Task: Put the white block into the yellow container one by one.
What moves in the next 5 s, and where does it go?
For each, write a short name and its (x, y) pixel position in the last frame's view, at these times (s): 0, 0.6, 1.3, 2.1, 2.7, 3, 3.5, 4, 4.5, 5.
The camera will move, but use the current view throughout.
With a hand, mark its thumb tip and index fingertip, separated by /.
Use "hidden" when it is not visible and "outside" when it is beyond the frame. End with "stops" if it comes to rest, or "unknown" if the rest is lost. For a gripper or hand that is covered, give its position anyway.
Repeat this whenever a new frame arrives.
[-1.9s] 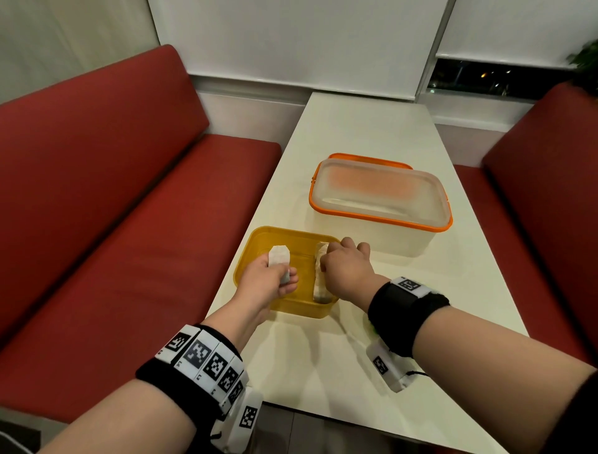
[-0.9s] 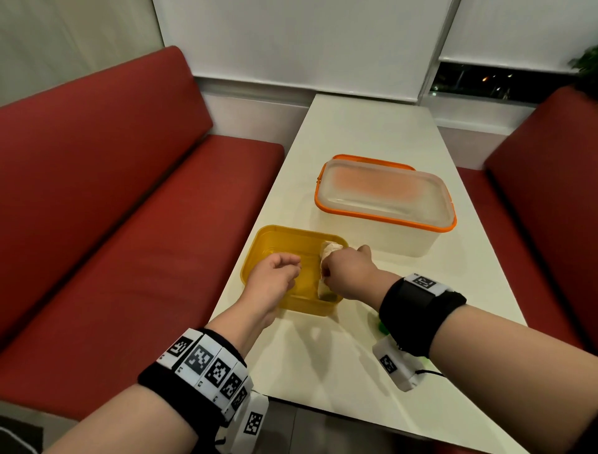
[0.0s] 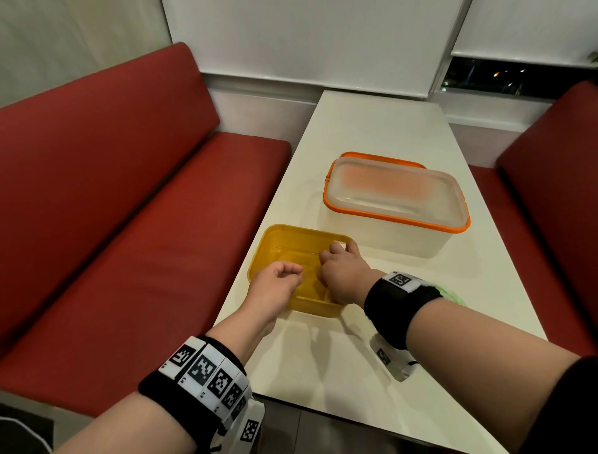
green plastic bag: (448, 296) (448, 296) (448, 296) (467, 344) (453, 349) (438, 352) (448, 350) (456, 349) (471, 363) (471, 363)
white tea bag block: hidden hidden hidden hidden hidden hidden hidden (442, 330) (395, 298) (382, 307)
left hand: (301, 275)/(303, 270) (300, 275)/(304, 270) (393, 298)/(399, 289) (421, 351)/(400, 292) (412, 356)/(391, 293) (412, 361)/(385, 300) (410, 342)/(397, 301) (417, 325)/(410, 294) (398, 298)/(410, 294) (384, 296)/(394, 300)
right hand: (329, 284)/(324, 284) (329, 286)/(324, 269) (456, 323)/(467, 310) (453, 338)/(441, 322) (449, 341)/(443, 323) (438, 336)/(428, 327) (423, 340)/(433, 340) (460, 329)/(465, 333) (449, 328)/(454, 327) (446, 325)/(450, 333)

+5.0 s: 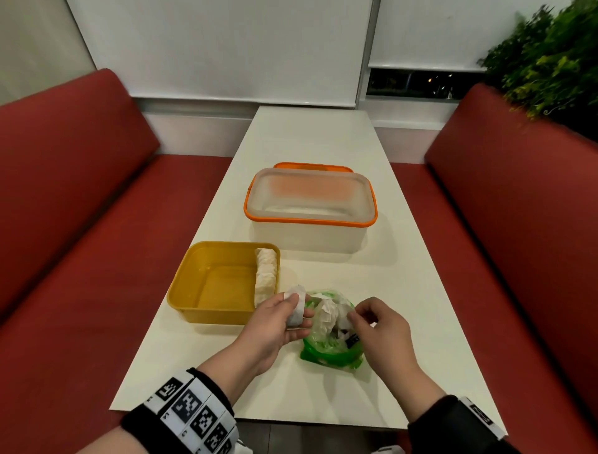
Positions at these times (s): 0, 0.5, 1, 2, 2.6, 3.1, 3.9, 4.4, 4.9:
white tea bag block: (295, 305) (307, 304) (296, 308) (306, 318) (294, 315) (293, 320) (309, 330) (282, 319) (283, 324)
white tea bag block: (345, 318) (335, 312) (297, 307) hidden hidden hidden hidden hidden hidden
white tea bag block: hidden hidden hidden (317, 312) (294, 315) (293, 320) hidden hidden hidden
white tea bag block: hidden hidden hidden hidden hidden (340, 305) (321, 322) (300, 306) (289, 319)
left hand: (295, 295)/(307, 297) (306, 282)/(319, 291) (306, 309)/(314, 303) (315, 295)/(334, 302) (309, 320)/(309, 308) (304, 322)/(305, 308) (320, 308)/(335, 311) (288, 304)/(300, 299) (300, 334)/(304, 309)
right hand: (353, 312)/(355, 319) (346, 304)/(346, 304) (349, 302)/(350, 296) (326, 312)/(328, 312) (329, 313)/(339, 310) (351, 300)/(352, 307) (322, 312)/(332, 312) (307, 297)/(311, 293) (292, 320)/(299, 314)

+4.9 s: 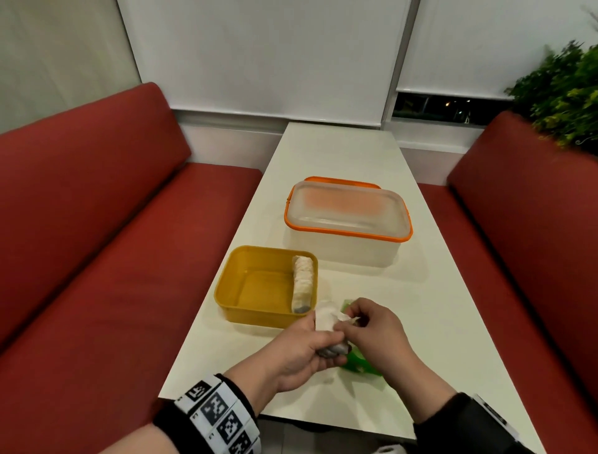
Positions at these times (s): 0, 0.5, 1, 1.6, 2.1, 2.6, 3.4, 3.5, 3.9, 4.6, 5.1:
white tea bag block: (329, 328) (313, 319) (309, 312) (305, 317) (304, 315) (266, 305) (255, 307) (255, 307) (253, 309) (252, 309) (259, 303)
white tea bag block: hidden hidden hidden hidden hidden (266, 305) (255, 307) (255, 307) (253, 309) (252, 309) (259, 303)
white tea bag block: (335, 323) (340, 317) (322, 309) (319, 316) (320, 314) (309, 277) hidden hidden hidden hidden hidden
left hand: (346, 338)/(349, 315) (328, 320)/(333, 305) (321, 321)/(327, 297) (314, 328)/(322, 304) (319, 318)/(319, 303) (277, 298)/(279, 298) (264, 301)/(269, 301) (264, 301)/(268, 301) (261, 302)/(267, 303) (261, 303)/(266, 304) (262, 313)/(267, 296)
right hand: (337, 325)/(344, 320) (339, 310)/(340, 298) (328, 305)/(328, 296) (322, 316)/(323, 301) (324, 311)/(324, 305) (320, 268)/(312, 271) (300, 290)/(300, 290) (299, 290)/(299, 290) (297, 292)/(296, 291) (294, 295)/(294, 297) (277, 277)/(277, 268)

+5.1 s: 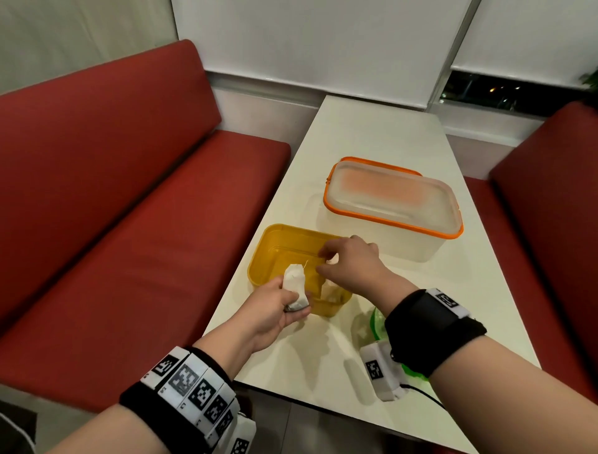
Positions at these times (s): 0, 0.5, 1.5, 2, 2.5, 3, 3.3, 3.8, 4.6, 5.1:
white tea bag block: (295, 286) (297, 275) (279, 278) (279, 279) (278, 280) (295, 284) (324, 286) (319, 278) (289, 281) (289, 276)
white tea bag block: hidden hidden hidden hidden hidden (296, 284) (327, 284) (341, 288) (316, 253) (316, 254)
white tea bag block: (295, 286) (323, 284) (327, 287) hidden hidden hidden hidden hidden hidden hidden
left hand: (298, 297)/(303, 279) (318, 287)/(311, 272) (295, 290)/(291, 283) (294, 293)/(291, 287) (293, 294)/(290, 286) (294, 296)/(306, 280) (335, 299)/(339, 279) (333, 285)/(334, 276) (292, 281)/(299, 280) (293, 278)/(299, 277)
right hand: (316, 262)/(317, 252) (319, 285)/(320, 273) (328, 279)/(333, 274) (329, 285)/(317, 281) (326, 284)/(324, 284) (316, 261)/(315, 246) (332, 281)/(335, 271) (350, 271)/(347, 272) (325, 239)/(321, 240) (317, 240)/(315, 233)

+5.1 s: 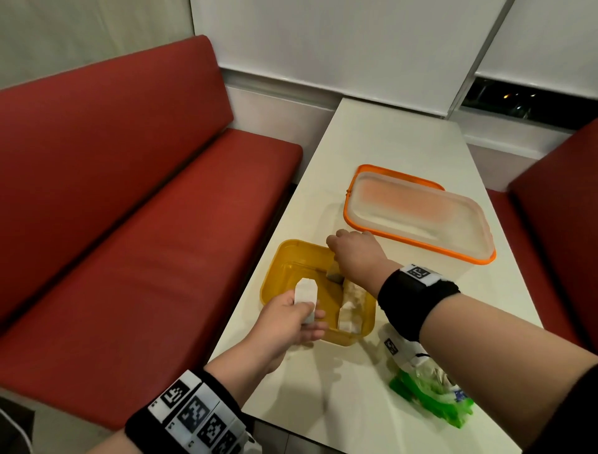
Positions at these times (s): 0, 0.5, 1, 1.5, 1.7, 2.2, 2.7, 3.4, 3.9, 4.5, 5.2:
white tea bag block: (306, 298) (317, 286) (336, 272) stops
white tea bag block: hidden hidden hidden hidden hidden hidden hidden (461, 364) (400, 342) (422, 357) (392, 396)
white tea bag block: hidden hidden hidden hidden hidden hidden hidden hidden hidden (490, 367) (417, 397)
left hand: (310, 303)/(317, 302) (322, 293)/(330, 291) (307, 310)/(312, 308) (299, 313)/(304, 312) (310, 316)/(314, 313) (391, 347)/(396, 340) (424, 360)/(431, 350) (476, 356)/(480, 352) (419, 348)/(421, 344) (436, 338)/(446, 350) (408, 390)/(428, 387)
right hand: (336, 259)/(334, 251) (327, 271)/(324, 271) (349, 255)/(341, 259) (356, 252)/(345, 258) (358, 243)/(350, 244) (489, 366)/(487, 367) (440, 343)/(439, 351) (480, 336)/(492, 338) (445, 332)/(438, 331) (489, 349)/(495, 352) (395, 369)/(402, 368)

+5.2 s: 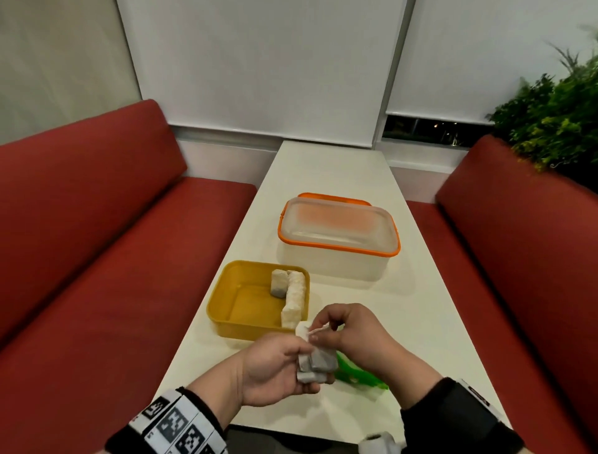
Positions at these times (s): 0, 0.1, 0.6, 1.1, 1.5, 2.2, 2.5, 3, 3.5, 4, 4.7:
white tea bag block: (307, 360) (301, 353) (281, 331) (271, 326) (269, 325) (231, 318) (230, 319) (230, 318) (234, 318) (243, 309) (234, 295)
white tea bag block: (322, 354) (319, 350) (309, 333) (293, 328) (288, 320) (272, 283) (273, 291) (273, 289) (274, 293) hidden hidden
white tea bag block: hidden hidden hidden hidden hidden hidden hidden hidden hidden (246, 304) (270, 285)
left hand: (317, 350)/(337, 349) (314, 349)/(328, 341) (294, 326)/(299, 317) (291, 328)/(294, 317) (286, 321)/(286, 313) (242, 314)/(245, 313) (240, 312)/(242, 314) (239, 313)/(244, 312) (241, 318)/(248, 315) (256, 312)/(255, 300) (241, 301)/(244, 298)
right hand: (308, 339)/(311, 335) (307, 336)/(308, 332) (305, 320)/(307, 317) (291, 313)/(294, 310) (287, 306)/(288, 301) (277, 271)/(272, 272) (278, 275)/(273, 278) (275, 273)/(271, 276) (268, 273)/(263, 266) (250, 305)/(247, 291) (271, 272)/(270, 273)

